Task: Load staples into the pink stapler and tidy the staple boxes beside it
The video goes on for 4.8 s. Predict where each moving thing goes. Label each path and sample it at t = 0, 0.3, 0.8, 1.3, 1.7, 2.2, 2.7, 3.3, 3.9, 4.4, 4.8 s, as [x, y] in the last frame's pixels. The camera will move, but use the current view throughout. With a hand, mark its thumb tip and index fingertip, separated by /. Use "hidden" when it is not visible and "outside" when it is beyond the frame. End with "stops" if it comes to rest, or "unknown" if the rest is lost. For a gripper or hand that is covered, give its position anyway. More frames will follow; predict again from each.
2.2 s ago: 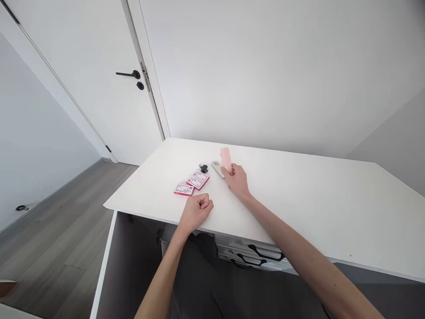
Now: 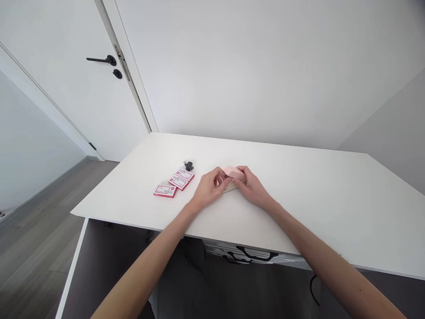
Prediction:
pink stapler: [231, 177] [232, 178] [234, 177] [238, 176] stops
red and white staple box: [165, 191] [165, 191] [165, 191] [165, 191] [165, 191] [165, 191] [165, 191] [165, 191] [157, 182] [213, 186] [219, 190]
left hand: [231, 179]/[223, 183] [231, 180]/[224, 183] [231, 182]/[226, 183] [235, 190]/[231, 179] [228, 186]/[229, 180] [220, 179]/[224, 172] [222, 178]/[222, 170] [198, 183]/[192, 170] [166, 188]/[149, 177] [218, 197]/[209, 176] [228, 201]/[220, 181]
right hand: [233, 178]/[234, 173] [234, 177]/[235, 172] [236, 175]/[235, 172] [242, 166]/[235, 170] [253, 160]/[252, 160] [260, 162]/[261, 163] [257, 166]/[257, 166] [261, 164]/[259, 165] [274, 159]/[270, 164] [244, 190]/[234, 192] [230, 196]/[221, 195]

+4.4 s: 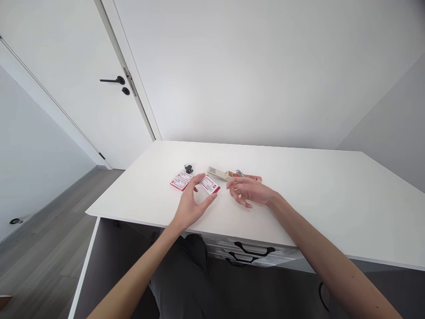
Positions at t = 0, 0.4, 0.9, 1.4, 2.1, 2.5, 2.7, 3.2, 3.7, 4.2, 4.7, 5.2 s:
red and white staple box: [210, 185] [215, 188] [214, 188] [218, 193] [219, 178] [218, 181] [218, 183] [216, 183] [184, 186] [169, 190] stops
left hand: [214, 194]/[206, 176] [224, 198]/[216, 181] [221, 196]/[215, 183] [226, 203]/[220, 190] [206, 182]/[209, 174] [206, 181]/[212, 176] [206, 181]/[210, 182] [209, 183]/[212, 175] [178, 180]/[179, 179] [161, 184]/[163, 189] [189, 187]/[192, 181] [217, 185]/[220, 172]
right hand: [236, 186]/[228, 189] [224, 193]/[217, 193] [225, 191]/[219, 191] [223, 195]/[219, 195] [230, 177]/[223, 178] [228, 181]/[222, 179] [227, 186]/[219, 180] [226, 185]/[218, 180] [224, 187]/[220, 184] [218, 202]/[215, 197] [226, 181]/[225, 180] [248, 161]/[250, 158]

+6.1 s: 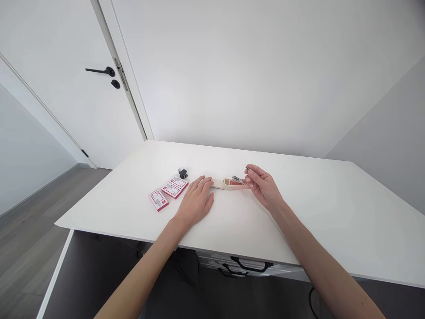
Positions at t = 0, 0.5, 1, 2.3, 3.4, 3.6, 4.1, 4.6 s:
right hand: [249, 171]/[247, 168] [242, 175]/[239, 172] [240, 177]/[240, 173] [241, 177]/[237, 178] [238, 177]/[236, 178] [239, 177]/[236, 179] [239, 176]/[235, 179] [237, 178]/[231, 179]

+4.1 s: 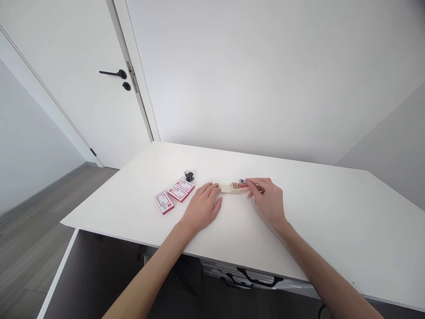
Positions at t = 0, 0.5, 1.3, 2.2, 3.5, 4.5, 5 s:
left hand: [221, 200]/[223, 192] [221, 200]/[222, 193] [218, 199]/[221, 192] [218, 208]/[228, 193] [193, 192]/[187, 181] [187, 198]/[178, 183] [189, 196]/[181, 182]
right hand: [249, 180]/[244, 183] [247, 183]/[240, 183] [262, 172]/[259, 176] [244, 184]/[243, 178] [240, 193]/[238, 175] [233, 198]/[234, 176] [236, 191]/[237, 174]

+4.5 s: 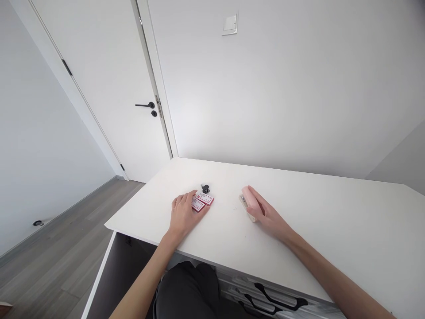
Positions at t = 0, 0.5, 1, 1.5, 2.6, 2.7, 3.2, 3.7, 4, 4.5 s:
red and white staple box: hidden hidden hidden hidden [231, 204] [233, 203] [246, 201] [244, 202] stops
red and white staple box: [197, 205] [197, 205] [221, 210] [230, 208] [240, 203] [242, 203] [243, 208] [244, 213] stops
red and white staple box: [205, 198] [204, 199] [231, 207] [242, 207] [247, 212] [248, 212] [247, 214] [246, 215] [245, 216] [244, 218]
left hand: [206, 206]/[198, 192] [208, 204]/[200, 192] [232, 217]/[227, 198] [239, 218]/[237, 198] [245, 218]/[239, 188] [248, 218]/[243, 188] [262, 220]/[253, 184] [241, 198]/[237, 194] [235, 196]/[235, 192] [213, 194]/[212, 184]
right hand: [248, 207]/[249, 187] [251, 201]/[252, 185] [252, 196]/[251, 184] [252, 197]/[256, 182] [252, 194]/[253, 183] [252, 194]/[252, 182] [257, 190]/[252, 182] [253, 192]/[252, 183] [254, 193]/[253, 183] [258, 195]/[257, 186]

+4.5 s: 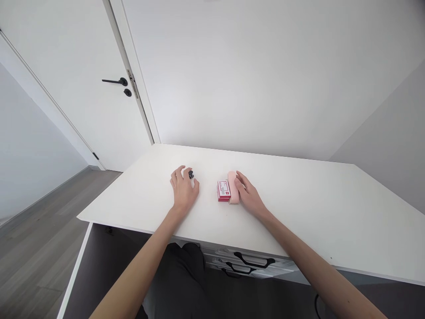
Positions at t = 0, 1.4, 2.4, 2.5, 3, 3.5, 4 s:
pink stapler: [233, 187] [233, 187] [234, 188] [236, 187] [269, 189] [319, 193] [340, 197]
red and white staple box: [224, 188] [224, 188] [224, 190] [226, 190] [260, 193] [309, 196] [327, 198]
red and white staple box: [224, 197] [224, 197] [225, 199] [228, 199] [260, 201] [310, 205] [329, 208]
red and white staple box: [224, 200] [224, 200] [225, 202] [227, 202] [260, 204] [309, 209] [328, 211]
black binder clips: [191, 175] [223, 180] [223, 180] [224, 180] [253, 183] [297, 185] [316, 189]
left hand: [195, 180]/[193, 171] [207, 187]/[212, 170] [168, 184]/[168, 176] stops
right hand: [237, 179]/[237, 172] [236, 178]/[235, 170] [190, 182]/[201, 173] [195, 181]/[208, 173] [225, 182]/[236, 174] [269, 182]/[277, 175] [281, 183]/[285, 179]

